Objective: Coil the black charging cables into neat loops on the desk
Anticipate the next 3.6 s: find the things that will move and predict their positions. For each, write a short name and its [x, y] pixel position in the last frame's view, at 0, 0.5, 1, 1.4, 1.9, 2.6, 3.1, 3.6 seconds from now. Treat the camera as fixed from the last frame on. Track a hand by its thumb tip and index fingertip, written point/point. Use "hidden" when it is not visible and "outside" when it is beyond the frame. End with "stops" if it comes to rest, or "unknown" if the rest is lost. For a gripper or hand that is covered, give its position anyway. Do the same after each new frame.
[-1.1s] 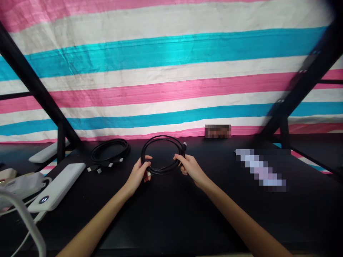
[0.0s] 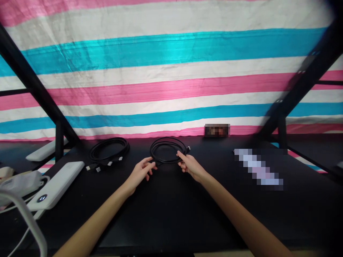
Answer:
black charging cable: [109, 150] [109, 150] [109, 150] [109, 150] [109, 150] [109, 150] [106, 150] [87, 135]
left hand: [157, 162]/[155, 158] [152, 160]/[151, 152] [145, 158]/[147, 154] [128, 154]/[125, 147] [123, 154]/[123, 150] [120, 154]/[118, 152] [115, 155]/[114, 157] [80, 133]/[84, 136]
right hand: [177, 152]/[176, 156] [176, 154]/[177, 157] [179, 153]/[178, 149] [181, 153]/[178, 148] [174, 163]/[169, 154] [176, 160]/[171, 153] [177, 158]/[171, 153] [176, 160]/[170, 156]

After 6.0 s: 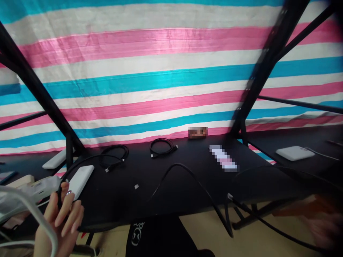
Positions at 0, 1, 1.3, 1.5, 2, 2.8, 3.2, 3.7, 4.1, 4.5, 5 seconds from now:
black charging cable: [174, 178] [166, 156] [163, 148] [151, 147] [151, 171] [177, 214] [181, 186] [167, 163] [165, 161] [165, 170] [166, 169]

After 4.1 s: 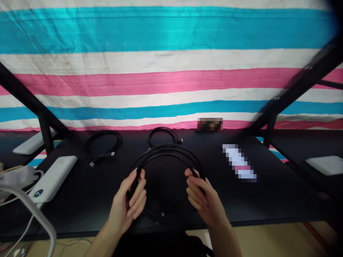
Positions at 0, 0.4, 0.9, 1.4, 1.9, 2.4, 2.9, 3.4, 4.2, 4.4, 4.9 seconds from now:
black charging cable: [167, 182] [167, 205] [168, 211] [166, 204] [163, 211] [172, 191] [170, 208] [175, 173] [159, 194] [164, 195] [158, 200]
left hand: [138, 172]/[144, 180] [134, 182]/[144, 171] [147, 195]/[151, 190] [141, 187]/[146, 166] [136, 187]/[142, 181] [143, 178]/[145, 190] [154, 179]/[152, 173] [151, 175]/[159, 187] [139, 183]/[140, 184] [125, 183]/[140, 179] [135, 191]/[139, 180]
right hand: [189, 175]/[185, 175] [192, 179]/[180, 167] [182, 190]/[170, 176] [187, 180]/[173, 164] [175, 193]/[165, 181] [205, 183]/[196, 174] [190, 226]/[187, 215] [201, 171]/[194, 154] [180, 169]/[175, 163] [185, 167]/[180, 161] [175, 173]/[173, 154]

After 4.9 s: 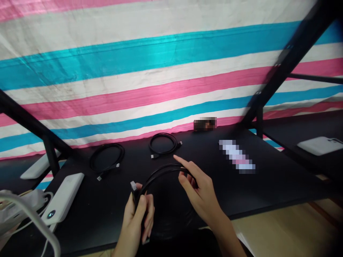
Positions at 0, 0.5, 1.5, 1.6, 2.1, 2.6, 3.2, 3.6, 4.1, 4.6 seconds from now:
black charging cable: [166, 200] [174, 202] [169, 211] [169, 212] [160, 195] [142, 177] [160, 175] [165, 182] [166, 190] [173, 191]
left hand: [145, 195]/[146, 186] [144, 199]/[160, 218] [132, 176]/[136, 172] [144, 178]/[149, 173] [152, 186]/[144, 196] [114, 180]/[127, 185] [139, 183]/[128, 164] [151, 184]/[144, 162] [146, 182]/[150, 182] [151, 189]/[155, 182]
right hand: [179, 174]/[174, 157] [186, 179]/[182, 175] [191, 192]/[188, 190] [184, 197]/[180, 193] [163, 180]/[163, 169] [166, 162]/[159, 168] [172, 178]/[166, 175] [176, 185]/[172, 184] [179, 181]/[175, 172] [186, 180]/[181, 175]

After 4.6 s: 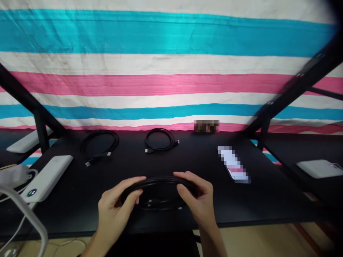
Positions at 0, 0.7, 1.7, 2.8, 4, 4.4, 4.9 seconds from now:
black charging cable: [160, 193] [180, 186] [182, 185] [159, 183] [161, 199] [152, 202] [151, 191]
left hand: [137, 186]/[143, 179] [158, 181]/[159, 192] [167, 202]/[167, 195] [139, 181]/[138, 210] [163, 205]/[153, 218] [151, 203]/[129, 223] [113, 174]/[109, 202]
right hand: [176, 183]/[172, 177] [211, 178]/[208, 174] [232, 186]/[226, 177] [175, 169]/[176, 158] [158, 198]/[155, 178] [173, 181]/[183, 212] [184, 184]/[189, 205]

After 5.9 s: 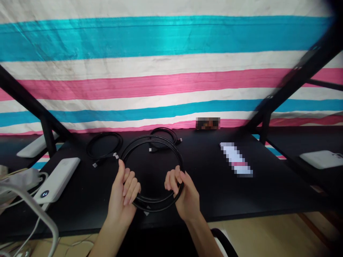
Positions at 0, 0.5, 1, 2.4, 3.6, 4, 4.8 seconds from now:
black charging cable: [152, 173] [153, 162] [161, 159] [173, 160] [171, 189] [178, 179] [163, 179]
left hand: [121, 161]/[121, 184] [131, 161]/[128, 179] [140, 166]/[146, 182] [149, 173]/[121, 149] [151, 177]/[155, 191] [153, 172]/[134, 158] [146, 171]/[134, 195]
right hand: [180, 170]/[180, 184] outside/[154, 186] [168, 174]/[164, 174] [183, 179]/[173, 185] [197, 196]/[189, 188] [220, 198]/[204, 195] [181, 167]/[177, 162]

